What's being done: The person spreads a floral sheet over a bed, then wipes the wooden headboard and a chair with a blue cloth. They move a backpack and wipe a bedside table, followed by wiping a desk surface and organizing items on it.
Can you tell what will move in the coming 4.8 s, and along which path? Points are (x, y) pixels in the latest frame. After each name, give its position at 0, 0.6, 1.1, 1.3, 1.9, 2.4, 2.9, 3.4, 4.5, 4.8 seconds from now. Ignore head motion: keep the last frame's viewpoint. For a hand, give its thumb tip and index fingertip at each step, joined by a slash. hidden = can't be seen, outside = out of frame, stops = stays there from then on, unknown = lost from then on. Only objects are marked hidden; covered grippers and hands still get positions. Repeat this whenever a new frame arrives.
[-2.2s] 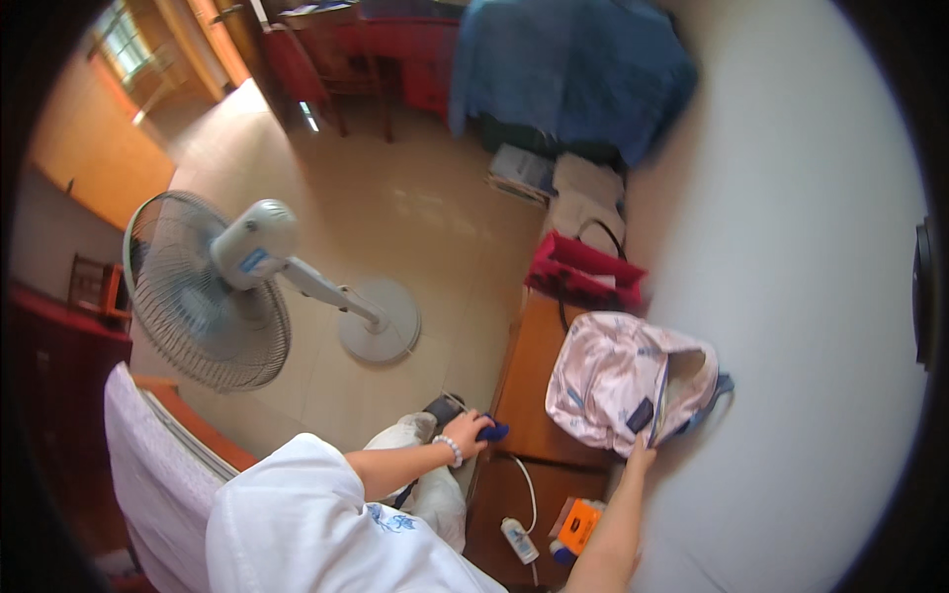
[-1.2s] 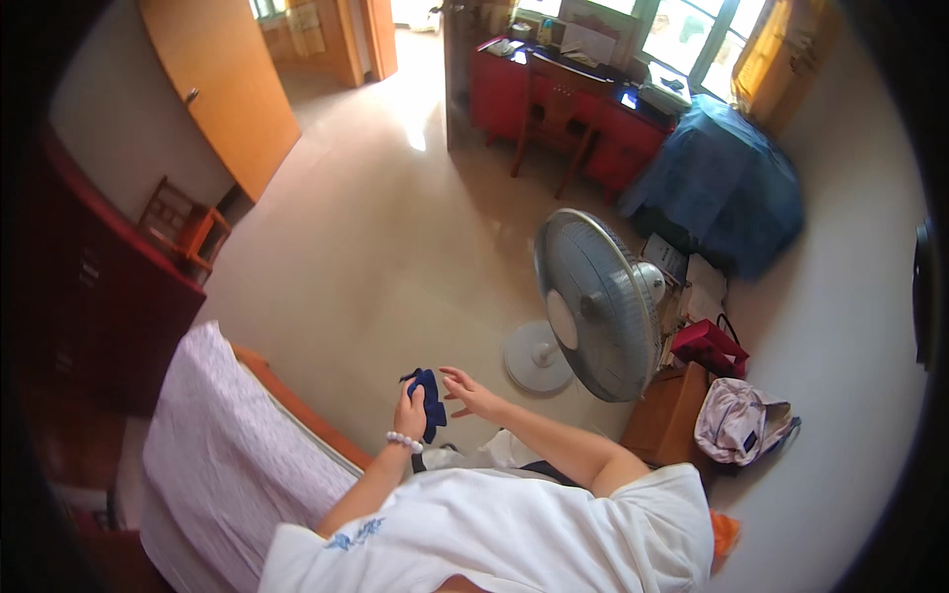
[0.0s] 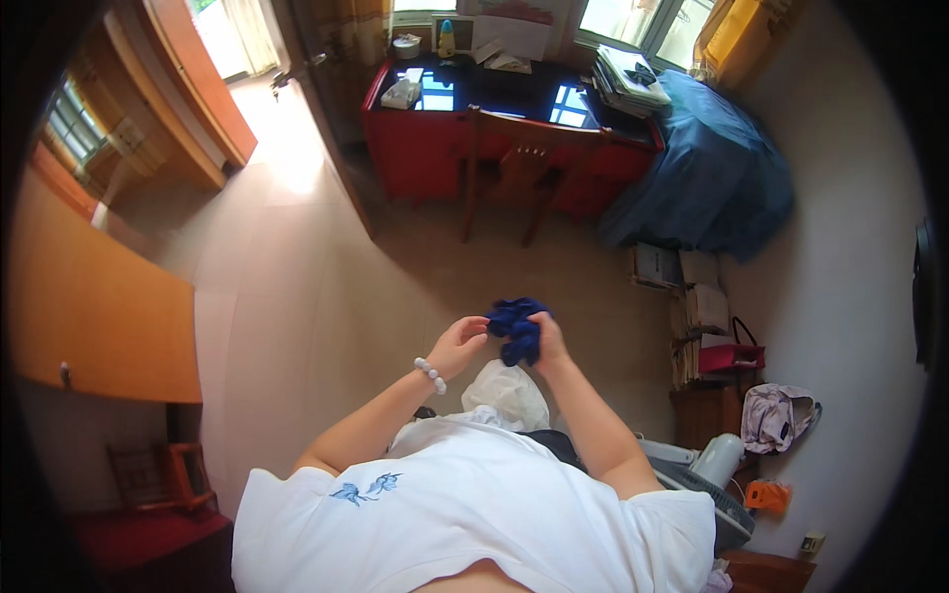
dark blue cloth: (516, 328) (575, 101) (503, 132) (564, 136) (543, 136) (574, 144) (532, 109) (509, 106) (431, 85) (418, 75)
wooden chair: (526, 166) (526, 166) (539, 175) (539, 168) (533, 163) (528, 150) (535, 135) stops
colorful tissue pack: (399, 95) (399, 95) (399, 95) (399, 95) (399, 95) (399, 95) (403, 95) (402, 78) (392, 72) (367, 65)
left hand: (485, 336)/(487, 321) (482, 130)/(468, 109) (481, 141)/(471, 124) (480, 143)/(472, 125) (468, 147)/(464, 125) (469, 143)/(464, 123) (414, 109)/(390, 89) (410, 85)/(389, 71) (392, 73)/(388, 74) (369, 65)/(363, 69)
right hand: (530, 318)/(518, 311) (575, 111)/(581, 107) (523, 135)/(527, 142) (538, 142)/(545, 147) (520, 139)/(521, 140) (565, 133)/(570, 142) (515, 116)/(523, 109) (502, 113)/(510, 106) (413, 94)/(415, 84) (395, 79)/(404, 70)

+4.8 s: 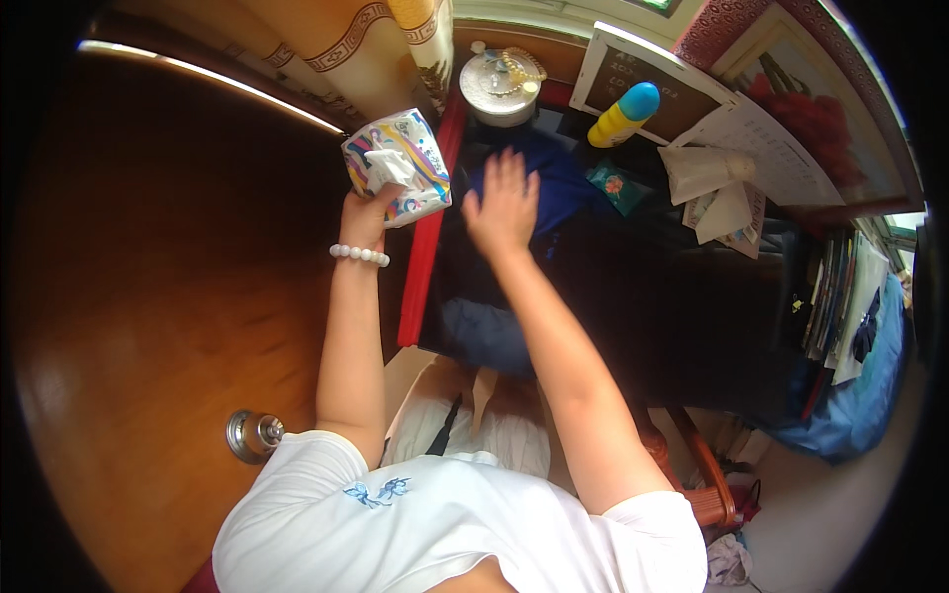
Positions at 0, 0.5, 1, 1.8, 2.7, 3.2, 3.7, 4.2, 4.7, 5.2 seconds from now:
dark blue cloth: (531, 185) (706, 333) (673, 320) (753, 333) (751, 347) (744, 353) (689, 297) (732, 359) (788, 365) (783, 379)
colorful tissue pack: (397, 166) (489, 201) (494, 192) (511, 197) stops
left hand: (400, 186)/(388, 167) (490, 212)/(463, 181) (483, 184)/(458, 126) (708, 234)/(736, 226) (763, 161)/(797, 138) (717, 239)/(760, 217) (654, 331)/(671, 306) (700, 380)/(710, 367) (775, 386)/(790, 370) (777, 399)/(789, 382)
right hand: (475, 192)/(497, 159) (691, 322)/(720, 309) (647, 319)/(672, 294) (731, 334)/(751, 319) (736, 319)/(756, 326) (727, 338)/(750, 333) (665, 297)/(670, 272) (708, 370)/(715, 343) (781, 375)/(790, 356) (781, 391)/(792, 368)

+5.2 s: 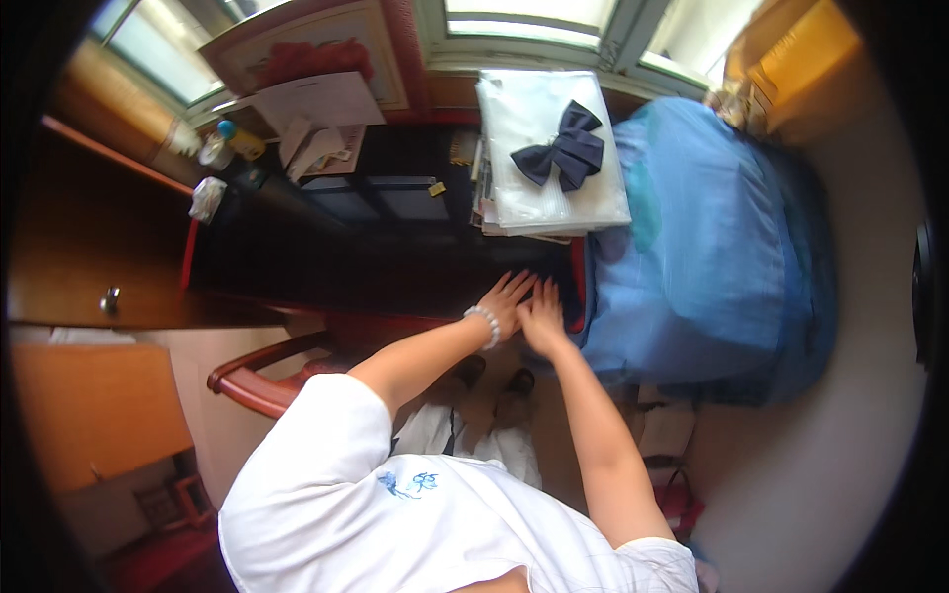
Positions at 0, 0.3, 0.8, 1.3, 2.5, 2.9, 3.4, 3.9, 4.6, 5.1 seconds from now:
dark blue cloth: (519, 294) (423, 283) (396, 210) (418, 177) (393, 220) (412, 210) (369, 214) (442, 160) (377, 263) (457, 124)
white pen: hidden hidden hidden (471, 172) (471, 172) (430, 171) (409, 210) (440, 132) (438, 113) hidden
yellow binder clip: (436, 188) (436, 188) hidden hidden hidden hidden hidden (413, 190) hidden hidden
small brown comb: (463, 148) (463, 148) (459, 138) (440, 194) hidden hidden hidden hidden hidden hidden
left hand: (524, 321)/(536, 295) (417, 294)/(402, 266) (418, 234)/(396, 204) (421, 178)/(422, 158) (394, 228)/(390, 201) (403, 229)/(408, 212) (383, 231)/(384, 205) (462, 172)/(466, 153) (385, 289)/(388, 270) (442, 130)/(452, 114)
right hand: (517, 307)/(539, 279) (451, 322)/(449, 284) (434, 171)/(458, 141) (433, 241)/(439, 204) (437, 234)/(447, 200) (435, 190)/(444, 176) (424, 223)/(427, 215) (430, 150)/(437, 153) (407, 151)/(418, 124) (575, 183)/(571, 159)

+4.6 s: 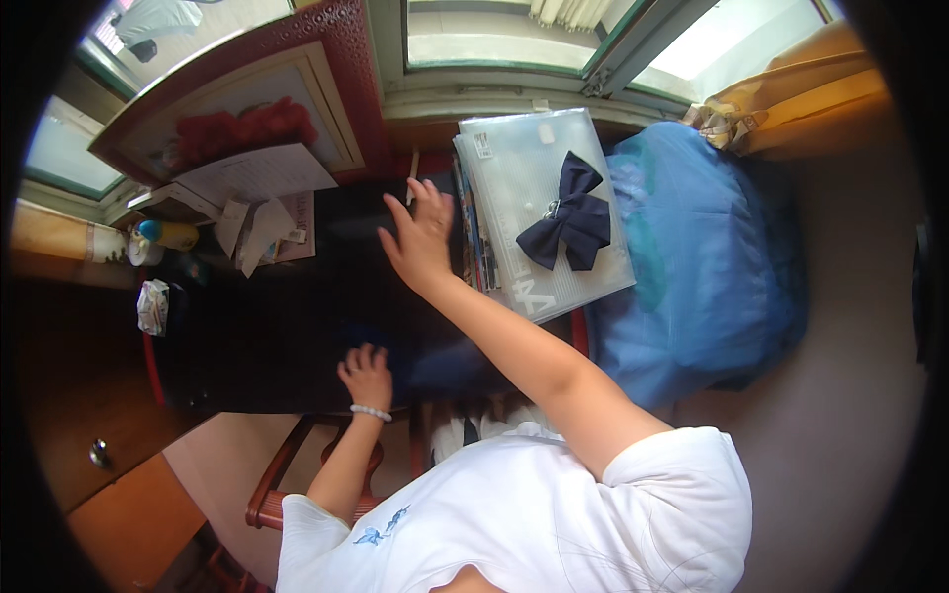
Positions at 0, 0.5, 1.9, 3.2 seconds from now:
dark blue cloth: (366, 344) (455, 212) (513, 196) (524, 284)
navy bow: (566, 216) (573, 229) (601, 257) (548, 169)
left hand: (383, 369)/(381, 350) (439, 223)/(446, 198) (484, 224)/(512, 205) (528, 321)/(535, 308)
right hand: (384, 232)/(391, 196) (581, 251)/(578, 229) (601, 238)/(589, 222) (561, 175)/(540, 156)

